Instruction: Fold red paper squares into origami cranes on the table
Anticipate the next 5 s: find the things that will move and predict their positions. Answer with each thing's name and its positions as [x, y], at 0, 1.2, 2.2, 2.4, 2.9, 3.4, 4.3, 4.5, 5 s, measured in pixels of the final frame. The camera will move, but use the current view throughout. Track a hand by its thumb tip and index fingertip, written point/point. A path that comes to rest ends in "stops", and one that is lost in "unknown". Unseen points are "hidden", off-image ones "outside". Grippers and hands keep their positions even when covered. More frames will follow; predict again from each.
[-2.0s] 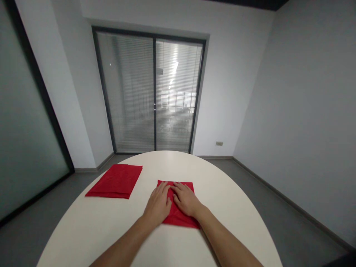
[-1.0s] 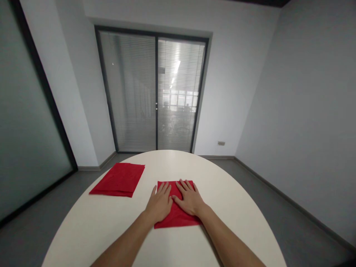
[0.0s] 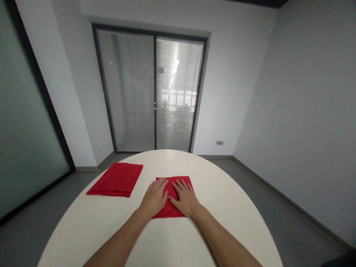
red paper square: [173, 196] [174, 189] [174, 186] [174, 185] [173, 186] [174, 188] [172, 192] stops
left hand: [165, 192]/[167, 182] [162, 203]/[168, 198] [158, 186]/[158, 184] [157, 185]/[157, 174] [156, 185]/[153, 174] [170, 196]/[169, 185] [164, 195]/[162, 185] [164, 192]/[164, 181] [167, 197]/[168, 186]
right hand: [169, 197]/[173, 183] [183, 202]/[183, 188] [189, 187]/[189, 192] [188, 183]/[192, 193] [186, 181]/[187, 183] [187, 183]/[188, 175] [172, 195]/[178, 182] [173, 196]/[178, 182] [177, 197]/[180, 183]

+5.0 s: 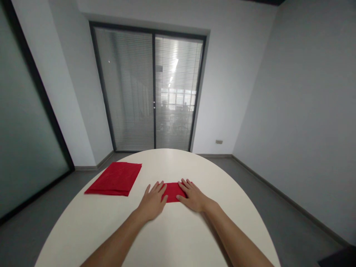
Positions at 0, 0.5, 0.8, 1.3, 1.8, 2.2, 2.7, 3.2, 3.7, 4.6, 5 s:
red paper square: [172, 192] [173, 190] [171, 189] [171, 189] [170, 188] [170, 186] [168, 186] stops
left hand: [166, 196]/[167, 185] [168, 196]/[172, 188] [168, 196]/[169, 189] [169, 198]/[172, 196] [165, 195]/[168, 196] [165, 195]/[167, 196] [165, 193]/[167, 195] [164, 194]/[171, 185] [166, 194]/[172, 192] [165, 191]/[167, 194] [164, 189]/[165, 191]
right hand: [176, 196]/[179, 182] [178, 196]/[179, 182] [180, 200]/[177, 185] [177, 198]/[175, 189] [181, 202]/[178, 192] [184, 195]/[179, 193] [183, 189]/[181, 187] [183, 186]/[181, 179] [174, 193]/[169, 184] [177, 192]/[172, 187] [177, 191]/[173, 191]

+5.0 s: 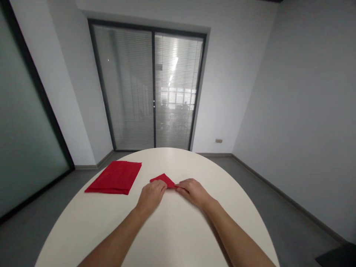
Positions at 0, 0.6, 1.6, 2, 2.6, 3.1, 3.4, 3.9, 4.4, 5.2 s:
red paper square: [167, 182] [174, 181] [177, 191] [178, 193] [180, 201] [172, 196] [171, 193] [171, 191] [171, 190] [172, 186]
left hand: [164, 187]/[166, 189] [165, 180]/[168, 180] [167, 179]/[166, 181] [168, 183]/[166, 182] [169, 196]/[174, 187] [164, 192]/[166, 184] [164, 191]/[166, 180] [164, 192]/[166, 184] [164, 192]/[168, 185] [168, 193]/[168, 198]
right hand: [177, 189]/[174, 189] [187, 171]/[181, 174] [179, 177]/[177, 174] [179, 180]/[178, 180] [181, 188]/[177, 187] [173, 197]/[167, 188] [174, 195]/[168, 189] [179, 193]/[172, 189] [179, 205]/[174, 191] [183, 191]/[181, 191]

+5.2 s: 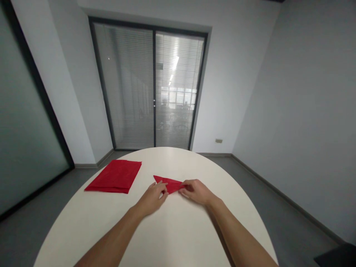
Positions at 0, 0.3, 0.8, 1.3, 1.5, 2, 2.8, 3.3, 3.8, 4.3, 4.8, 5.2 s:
red paper square: [171, 185] [170, 185] [169, 186] [169, 186] [169, 187] [173, 192] [174, 194] [172, 193] [172, 192] [170, 189] stops
left hand: [167, 192]/[167, 197] [166, 193]/[168, 196] [166, 194]/[171, 188] [165, 192]/[171, 189] [165, 190]/[169, 189] [168, 194]/[172, 189] [170, 196]/[167, 185] [171, 204]/[170, 188] [171, 209]/[172, 191] [168, 196]/[167, 189] [167, 193]/[168, 189] [167, 191]/[166, 192]
right hand: [182, 190]/[180, 191] [181, 185]/[178, 183] [174, 189]/[169, 182] [172, 193]/[172, 184] [172, 197]/[171, 196] [173, 200]/[169, 186] [173, 193]/[174, 180] [173, 196]/[176, 181] [173, 197]/[177, 182] [177, 194]/[172, 187] [177, 189]/[174, 192] [176, 188]/[176, 191]

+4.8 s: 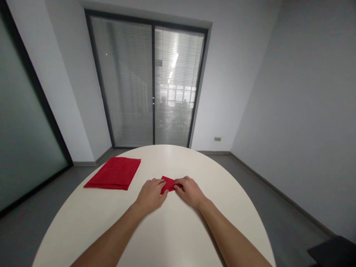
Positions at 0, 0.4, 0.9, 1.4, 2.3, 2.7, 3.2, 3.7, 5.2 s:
red paper square: [169, 185] [169, 185] [170, 183] [170, 182] [168, 183] [166, 186] [168, 186] [171, 192] [171, 192]
left hand: [167, 190]/[167, 185] [166, 187]/[165, 188] [162, 184]/[163, 187] [162, 184]/[163, 186] [157, 178]/[159, 173] [156, 181]/[157, 177] [161, 185]/[165, 178] [168, 196]/[171, 184] [166, 195]/[172, 185]
right hand: [176, 185]/[173, 188] [175, 185]/[175, 187] [175, 186]/[173, 183] [177, 183]/[173, 178] [177, 179]/[178, 164] [175, 186]/[166, 177] [170, 199]/[161, 194] [170, 193]/[169, 180] [173, 195]/[171, 180]

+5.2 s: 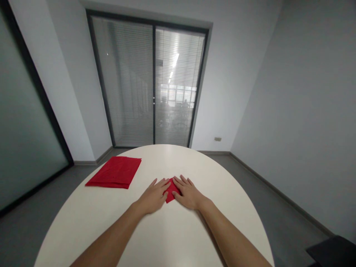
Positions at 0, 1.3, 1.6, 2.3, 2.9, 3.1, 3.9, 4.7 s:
left hand: [167, 193]/[173, 183] [169, 191]/[172, 186] [168, 188]/[168, 192] [168, 189]/[169, 192] [168, 190]/[173, 187] [167, 190]/[172, 189] [171, 195]/[174, 186] [170, 195]/[174, 184]
right hand: [173, 193]/[172, 179] [174, 190]/[172, 181] [175, 189]/[169, 185] [176, 185]/[177, 188] [176, 185]/[174, 185] [174, 189]/[171, 184] [178, 193]/[170, 185] [178, 190]/[173, 186]

